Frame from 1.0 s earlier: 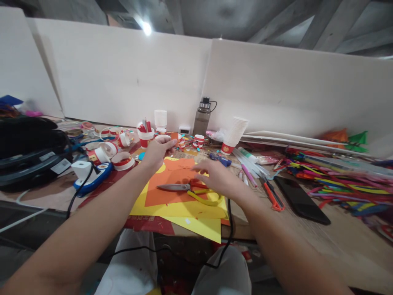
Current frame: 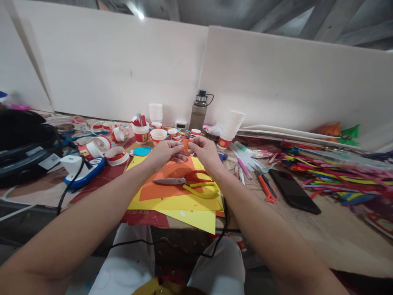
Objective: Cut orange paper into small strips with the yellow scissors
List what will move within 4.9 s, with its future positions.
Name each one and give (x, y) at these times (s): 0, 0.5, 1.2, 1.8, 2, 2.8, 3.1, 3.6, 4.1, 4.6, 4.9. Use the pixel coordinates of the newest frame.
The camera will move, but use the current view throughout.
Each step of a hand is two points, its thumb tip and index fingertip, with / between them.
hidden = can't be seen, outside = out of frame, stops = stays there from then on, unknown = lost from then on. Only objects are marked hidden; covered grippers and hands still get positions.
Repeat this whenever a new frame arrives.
small orange paper piece: (186, 146) (186, 147) (186, 146) (185, 146) (186, 146) (186, 145) (187, 144) (172, 139) (184, 143) stops
left hand: (187, 146)/(186, 150) (187, 148)/(186, 152) (188, 149)/(187, 155) (189, 147)/(186, 156) (189, 149)/(187, 156) (188, 146)/(186, 153) (185, 144)/(185, 150) (178, 137)/(177, 141) (185, 146)/(183, 148) stops

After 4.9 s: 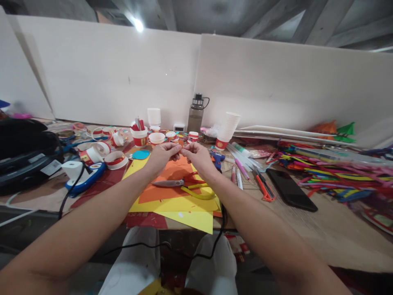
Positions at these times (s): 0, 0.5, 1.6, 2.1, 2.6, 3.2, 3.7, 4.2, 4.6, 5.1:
right hand: (181, 148)/(185, 150) (186, 144)/(187, 148) (186, 144)/(187, 146) (186, 145)/(186, 147) (187, 143)/(189, 146) (185, 145)/(185, 146) (185, 145)/(185, 147) (184, 147)/(185, 148) (186, 145)/(189, 148) (183, 147)/(187, 147)

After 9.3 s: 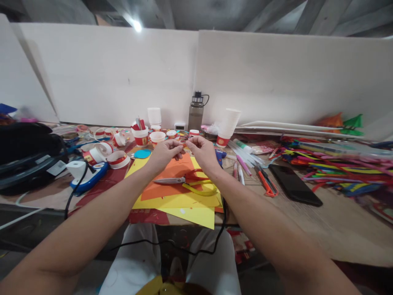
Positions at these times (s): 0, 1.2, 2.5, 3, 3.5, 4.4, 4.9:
yellow-handled scissors: (185, 182) (185, 182) (189, 174) (189, 125) (197, 128) (199, 129) (200, 130)
small orange paper piece: (185, 145) (184, 147) (144, 116) (174, 136) (181, 141) stops
left hand: (185, 146)/(184, 149) (183, 145)/(181, 148) (144, 111)/(142, 116) (172, 132)/(172, 135) (182, 141)/(181, 143) stops
right hand: (186, 142)/(188, 145) (185, 144)/(186, 148) (204, 179)/(190, 164) (177, 137)/(181, 125) (184, 141)/(186, 130) stops

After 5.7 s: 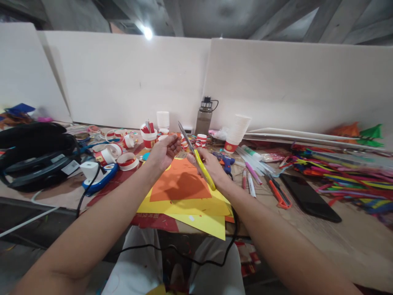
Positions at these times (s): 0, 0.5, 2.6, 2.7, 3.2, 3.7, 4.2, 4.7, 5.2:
yellow-handled scissors: (195, 152) (194, 153) hidden (193, 155) (210, 142) (213, 143) (203, 145) (199, 149) (200, 149)
small orange paper piece: (178, 138) (180, 139) (178, 141) (178, 141) (189, 143) (194, 148) (196, 151) (194, 152) (183, 143)
left hand: (176, 136)/(175, 135) (179, 137)/(179, 137) (178, 139)/(177, 138) (178, 139)/(178, 138) (188, 143)/(187, 143) (196, 148)/(194, 150) (196, 153)/(195, 153) (193, 157)/(193, 157) (186, 140)/(184, 145)

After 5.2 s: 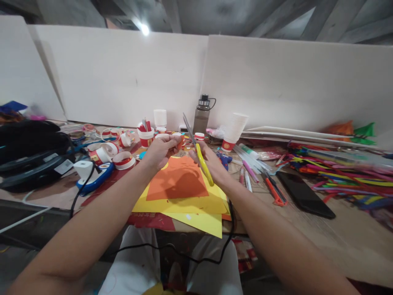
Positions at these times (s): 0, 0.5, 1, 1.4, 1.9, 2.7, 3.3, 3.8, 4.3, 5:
yellow-handled scissors: (196, 147) (191, 150) (192, 150) (192, 150) (191, 151) (191, 152) (191, 152) (205, 141) (207, 141) (202, 142)
small orange paper piece: (180, 141) (178, 139) (179, 139) (179, 139) (177, 139) (173, 140) (173, 140) (185, 146) (193, 149) (185, 147)
left hand: (183, 138)/(181, 143) (179, 134)/(177, 138) (180, 135)/(178, 136) (180, 135)/(178, 136) (179, 134)/(178, 136) (179, 137)/(176, 143) (179, 138)/(176, 142) (187, 145)/(184, 150) (194, 152)/(193, 154) (187, 149)/(185, 150)
right hand: (189, 153)/(190, 148) (184, 155)/(188, 158) (184, 156)/(189, 160) (184, 156)/(189, 160) (184, 155)/(189, 160) (185, 157)/(191, 162) (184, 157)/(192, 163) (192, 147)/(195, 142) (194, 147)/(199, 141) (191, 145)/(193, 143)

